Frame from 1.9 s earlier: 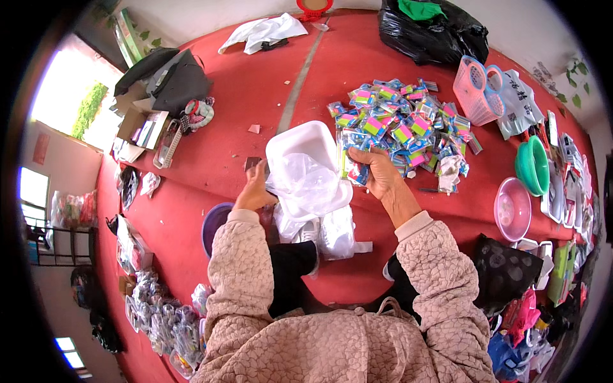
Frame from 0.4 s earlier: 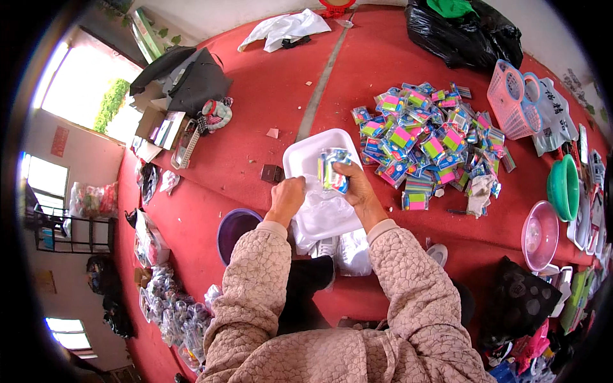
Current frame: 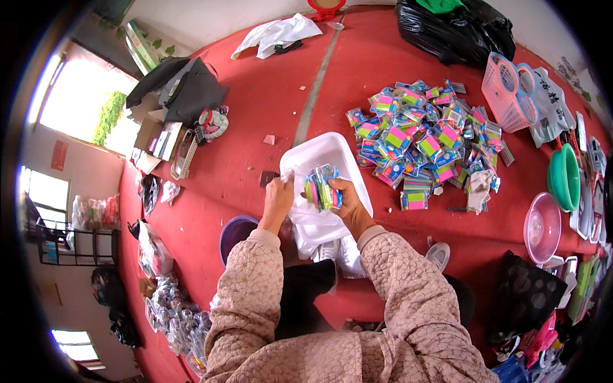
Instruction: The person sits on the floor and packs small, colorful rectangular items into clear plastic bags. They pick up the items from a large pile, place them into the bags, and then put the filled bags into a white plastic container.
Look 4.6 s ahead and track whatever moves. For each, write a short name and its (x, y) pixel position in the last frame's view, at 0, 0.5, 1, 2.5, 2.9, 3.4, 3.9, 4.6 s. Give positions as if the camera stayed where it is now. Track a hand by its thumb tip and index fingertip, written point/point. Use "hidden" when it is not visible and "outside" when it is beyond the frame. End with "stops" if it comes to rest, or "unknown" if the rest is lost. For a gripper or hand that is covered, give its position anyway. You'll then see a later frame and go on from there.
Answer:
clear plastic bag: (308, 211) (297, 191) (287, 196) (318, 174) (312, 187) (310, 187) (320, 182) (320, 182)
left hand: (292, 173)/(287, 185) (298, 182)/(291, 189) (269, 176)/(274, 175) (325, 190)/(329, 178) (296, 183)/(303, 175) (283, 183)/(286, 180) (276, 180)/(268, 166) (367, 182)/(368, 170)
right hand: (329, 182)/(315, 176) (319, 187)/(314, 186) (305, 192)/(306, 175) (337, 165)/(334, 161) (323, 180)/(330, 174) (330, 183)/(333, 179) (411, 177)/(411, 177) (427, 196)/(429, 191)

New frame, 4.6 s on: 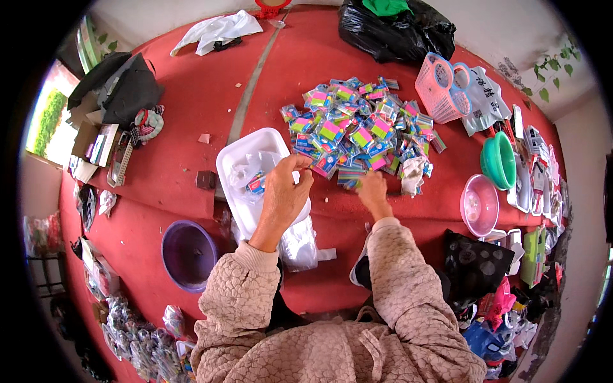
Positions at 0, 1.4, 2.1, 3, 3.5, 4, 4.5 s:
stack of colorful packets: hidden (321, 203) (322, 201) (324, 183) (338, 179) (322, 186) (325, 189)
left hand: (307, 171)/(307, 160) (327, 206)/(334, 191) (327, 199)/(332, 190) (318, 167)/(329, 168) (327, 169)/(343, 165) (313, 168)/(328, 169) (302, 170)/(340, 167)
right hand: (361, 184)/(363, 179) (359, 146)/(362, 128) (371, 131)/(377, 121) (405, 126)/(399, 127) (333, 177)/(340, 156) (326, 175)/(340, 141) (336, 249)/(345, 140)

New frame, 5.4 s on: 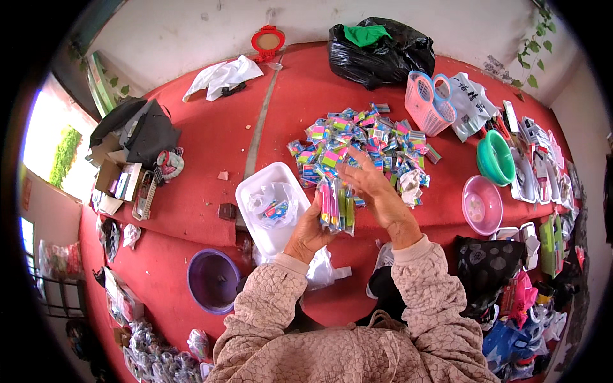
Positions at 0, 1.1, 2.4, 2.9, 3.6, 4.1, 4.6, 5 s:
clear plastic bag: (271, 205) (271, 205) (278, 208) (271, 210) (275, 213) (284, 207) stops
stack of colorful packets: (336, 206) (332, 201) (280, 215) (274, 209) (277, 213) hidden hidden hidden
small off-white rag: (411, 187) (411, 187) (411, 187) (411, 187) (411, 187) (411, 187) (428, 170) (410, 148)
left hand: (314, 192)/(340, 190) (288, 193)/(282, 182) (263, 214)/(255, 215) (243, 206)/(238, 206) (252, 208)/(248, 217) (296, 213)/(292, 193) (334, 215)/(333, 209) (335, 220)/(335, 215)
right hand: (358, 191)/(352, 151) (325, 205)/(329, 182) (279, 204)/(278, 206) (296, 207)/(294, 186) (291, 202)/(288, 192) (410, 177)/(412, 168) (440, 167)/(440, 167) (425, 154)/(424, 152)

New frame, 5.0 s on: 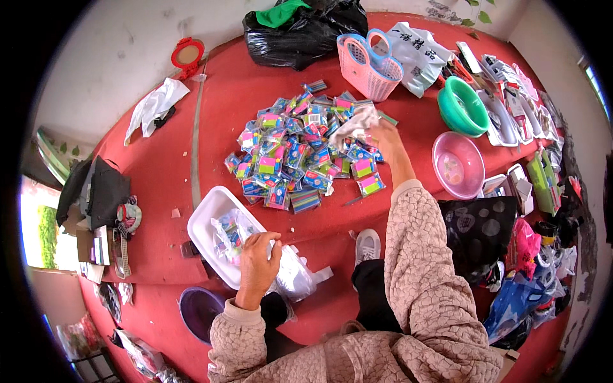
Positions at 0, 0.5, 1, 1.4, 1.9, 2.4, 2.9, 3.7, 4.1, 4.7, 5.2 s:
stack of colorful packets: hidden hidden hidden hidden hidden hidden hidden (311, 179) (267, 222) (262, 223) (280, 235)
left hand: (277, 244)/(276, 238) (283, 245)/(282, 239) (282, 245)/(282, 237) (284, 246)/(282, 236) (284, 245)/(283, 237) (283, 245)/(283, 237) (287, 249)/(285, 240) (276, 245)/(273, 234) (245, 221)/(254, 208) (250, 232)/(268, 223) (255, 225)/(284, 218)
right hand: (374, 126)/(373, 123) (370, 184)/(367, 173) (379, 184)/(376, 174) (361, 166)/(359, 163) (366, 171)/(358, 162) (366, 163)/(357, 154) (360, 175)/(347, 157) (314, 185)/(308, 168) (261, 219)/(271, 194) (262, 230)/(279, 200) (287, 182)/(278, 180)

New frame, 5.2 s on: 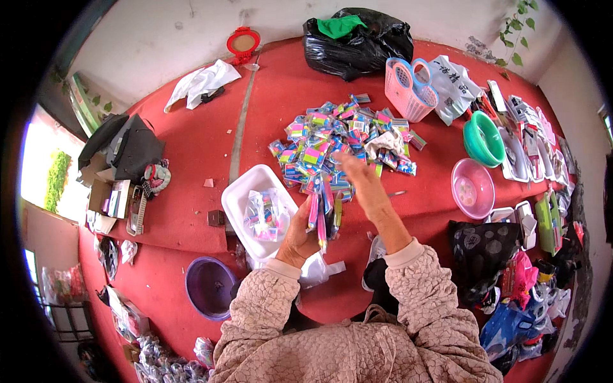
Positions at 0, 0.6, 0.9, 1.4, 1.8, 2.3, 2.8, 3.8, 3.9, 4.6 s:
stack of colorful packets: (324, 209) (318, 212) (310, 209) (311, 205) (320, 204) (320, 210) (325, 214) (304, 214) (305, 213) (302, 202)
left hand: (305, 196)/(329, 196) (302, 200)/(322, 195) (295, 196)/(316, 188) (296, 195)/(318, 188) (297, 195)/(324, 190) (299, 201)/(325, 196) (307, 204)/(328, 195) (305, 212)/(315, 201) (307, 213)/(314, 201) (291, 201)/(286, 188)
right hand: (345, 163)/(334, 162) (318, 196)/(314, 180) (310, 238)/(303, 185) (311, 239)/(298, 179) (323, 240)/(325, 154) (322, 245)/(306, 189) (331, 246)/(306, 187) (302, 218)/(299, 195) (301, 219)/(298, 193) (298, 202)/(305, 184)

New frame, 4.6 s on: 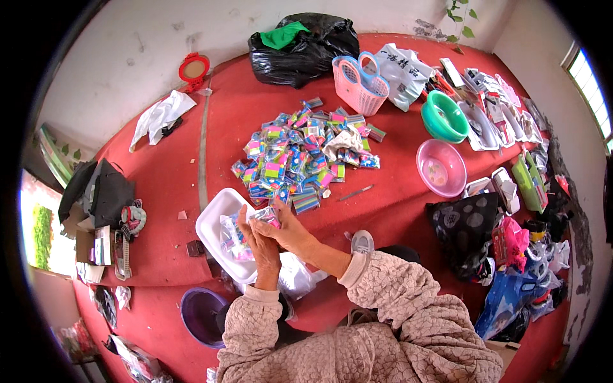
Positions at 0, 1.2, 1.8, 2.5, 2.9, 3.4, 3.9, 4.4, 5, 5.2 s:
clear plastic bag: (235, 237) (238, 239) (237, 246) (245, 246) (243, 249) (232, 260) (238, 250) stops
stack of colorful packets: (265, 218) (278, 206) (249, 227) (251, 209) (252, 212) (232, 246) hidden hidden (224, 248) (225, 246)
left hand: (254, 220)/(249, 208) (218, 223)/(217, 225) (217, 244)/(220, 245) (221, 246)/(225, 244) (215, 249)/(216, 250) (217, 247)/(221, 247) (211, 244)/(215, 243) stops
right hand: (258, 219)/(266, 200) (273, 189)/(276, 192) (243, 216)/(244, 221) (246, 204)/(247, 196) (246, 209)/(246, 202) (240, 251)/(234, 238) (234, 256)/(228, 251) (236, 259)/(235, 259) (226, 242)/(226, 237) (248, 233)/(257, 226)

